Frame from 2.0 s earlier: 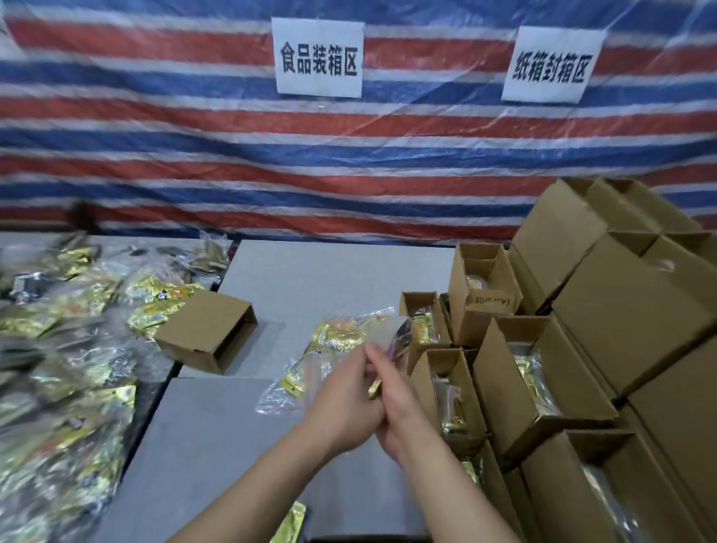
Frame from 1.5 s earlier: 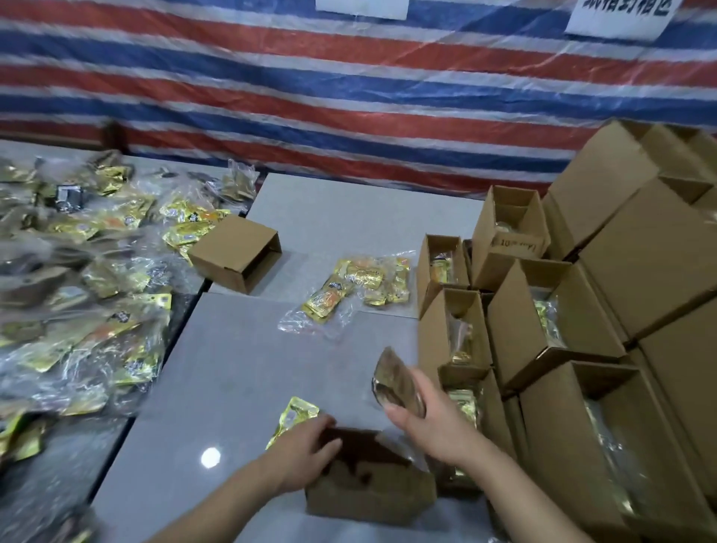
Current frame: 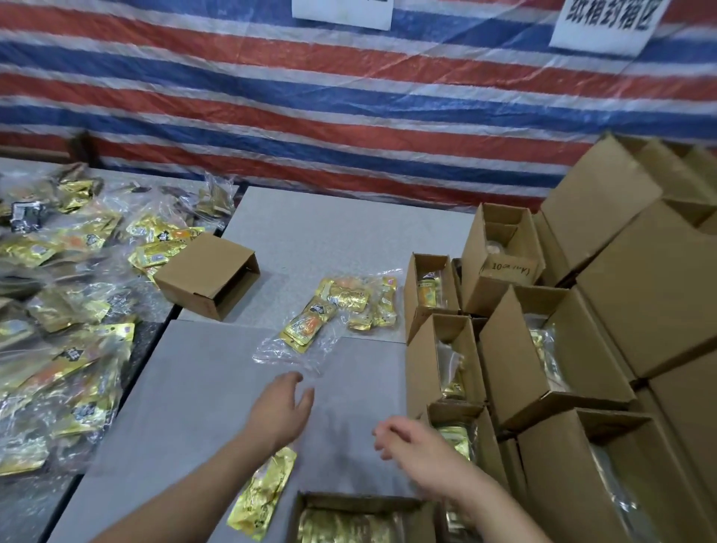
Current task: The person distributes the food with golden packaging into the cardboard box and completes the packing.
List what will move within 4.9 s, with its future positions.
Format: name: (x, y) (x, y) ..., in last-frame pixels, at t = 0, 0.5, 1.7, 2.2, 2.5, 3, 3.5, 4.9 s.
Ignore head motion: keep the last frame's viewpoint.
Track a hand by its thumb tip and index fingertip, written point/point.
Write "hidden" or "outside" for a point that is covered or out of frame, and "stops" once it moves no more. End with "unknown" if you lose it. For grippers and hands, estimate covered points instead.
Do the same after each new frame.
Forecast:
small open cardboard box: (361, 519) (361, 519) (361, 519) (356, 530) (362, 534) (356, 530) (347, 529) (374, 357)
clear bag of golden food packets: (301, 331) (317, 317) (435, 484) (321, 542) outside (321, 541) outside (396, 357)
left hand: (309, 387)/(301, 380) (333, 343)/(305, 319) (324, 476)/(318, 446) (300, 490)/(309, 495) (309, 490)/(310, 499) (307, 486)/(309, 495) (306, 483)/(309, 490) (384, 349)/(386, 361)
right hand: (377, 433)/(372, 447) (390, 362)/(383, 368) (387, 456)/(383, 413) outside/(334, 519) outside/(332, 521) (323, 540)/outside (371, 513)/(366, 497) (423, 384)/(419, 358)

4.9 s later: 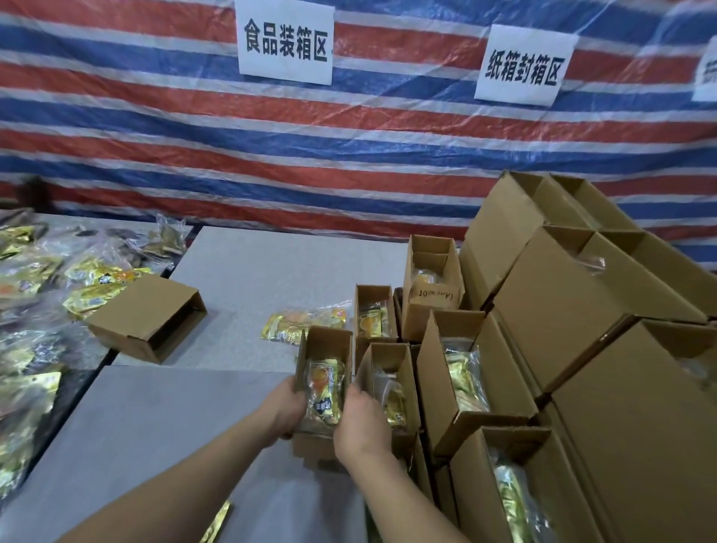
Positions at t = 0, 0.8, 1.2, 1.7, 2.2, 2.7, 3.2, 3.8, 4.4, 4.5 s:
small open cardboard box: (322, 392) (333, 397) (335, 404) stops
small open cardboard box: (148, 318) (148, 318) (148, 309) (184, 328) (227, 387) outside outside (252, 514) stops
clear bag of golden food packets: (287, 327) (287, 327) (287, 327) (287, 327) (287, 327) (287, 327) (287, 327) (287, 327) (287, 337) (272, 331)
left hand: (314, 382)/(315, 395) (290, 351)/(286, 342) (171, 337)/(157, 303) (128, 318)/(154, 309) (185, 362)/(201, 358) (222, 518)/(233, 517) (216, 515)/(220, 519) (280, 352)/(283, 323) (300, 353)/(283, 331) (292, 336)/(270, 326)
right hand: (352, 416)/(351, 389) (337, 357)/(346, 347) (290, 344)/(293, 333) (243, 320)/(253, 289) (251, 361)/(256, 361) (293, 523)/(294, 536) (283, 516)/(286, 527) (302, 343)/(310, 338) (327, 324)/(329, 318) (320, 319)/(320, 317)

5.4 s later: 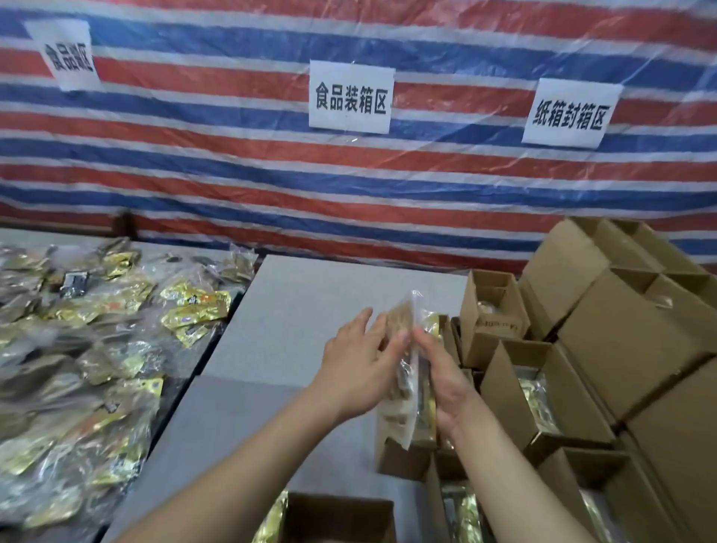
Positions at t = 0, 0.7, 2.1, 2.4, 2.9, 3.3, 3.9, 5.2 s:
small open cardboard box: (336, 519) outside outside outside hidden hidden hidden outside
clear bag of golden food packets: (403, 364) (309, 531) outside outside stops
clear bag of golden food packets: (383, 355) (383, 355) (383, 355) (383, 355) (382, 354) (379, 358) (376, 304) (348, 491)
left hand: (403, 327)/(390, 311) (293, 503)/(304, 499) (300, 514)/(306, 493) (307, 466)/(302, 454) (385, 356)/(361, 348) (377, 365)/(363, 354) (376, 316)/(370, 286) (300, 515)/(307, 504)
right hand: (404, 323)/(376, 330) outside/(299, 526) outside (345, 471)/(348, 494) (413, 334)/(407, 333) (416, 328)/(405, 334) (383, 288)/(378, 299) (325, 520)/(315, 458)

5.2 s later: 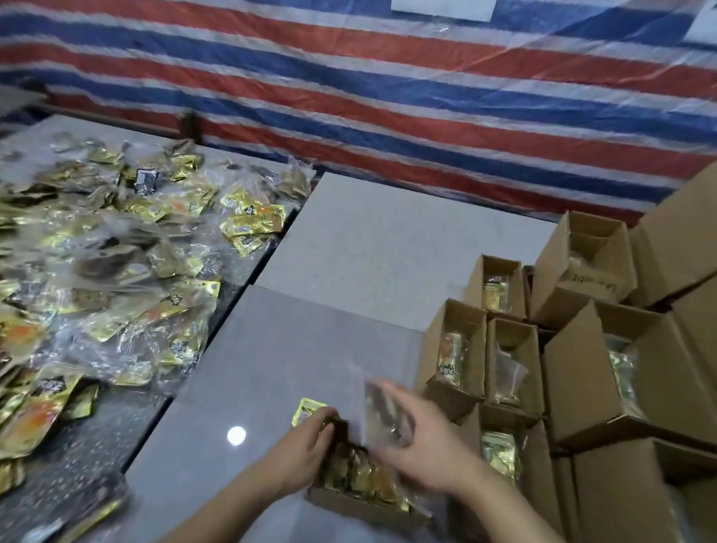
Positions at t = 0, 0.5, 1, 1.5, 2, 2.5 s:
small open cardboard box: (367, 481) (373, 474) (373, 478) (372, 481) (390, 465) (446, 463)
clear bag of golden food packets: (388, 423) (345, 471) (350, 468) (369, 480) (392, 468) (440, 463)
left hand: (335, 429)/(343, 420) (332, 428)/(345, 420) (333, 429)/(345, 417) (333, 429)/(342, 410) (379, 443)/(363, 438) (428, 425)/(429, 435)
right hand: (362, 445)/(358, 386) (346, 489)/(340, 469) (340, 473)/(339, 482) (396, 452)/(390, 422) (446, 471)/(430, 440) (495, 481)/(486, 441)

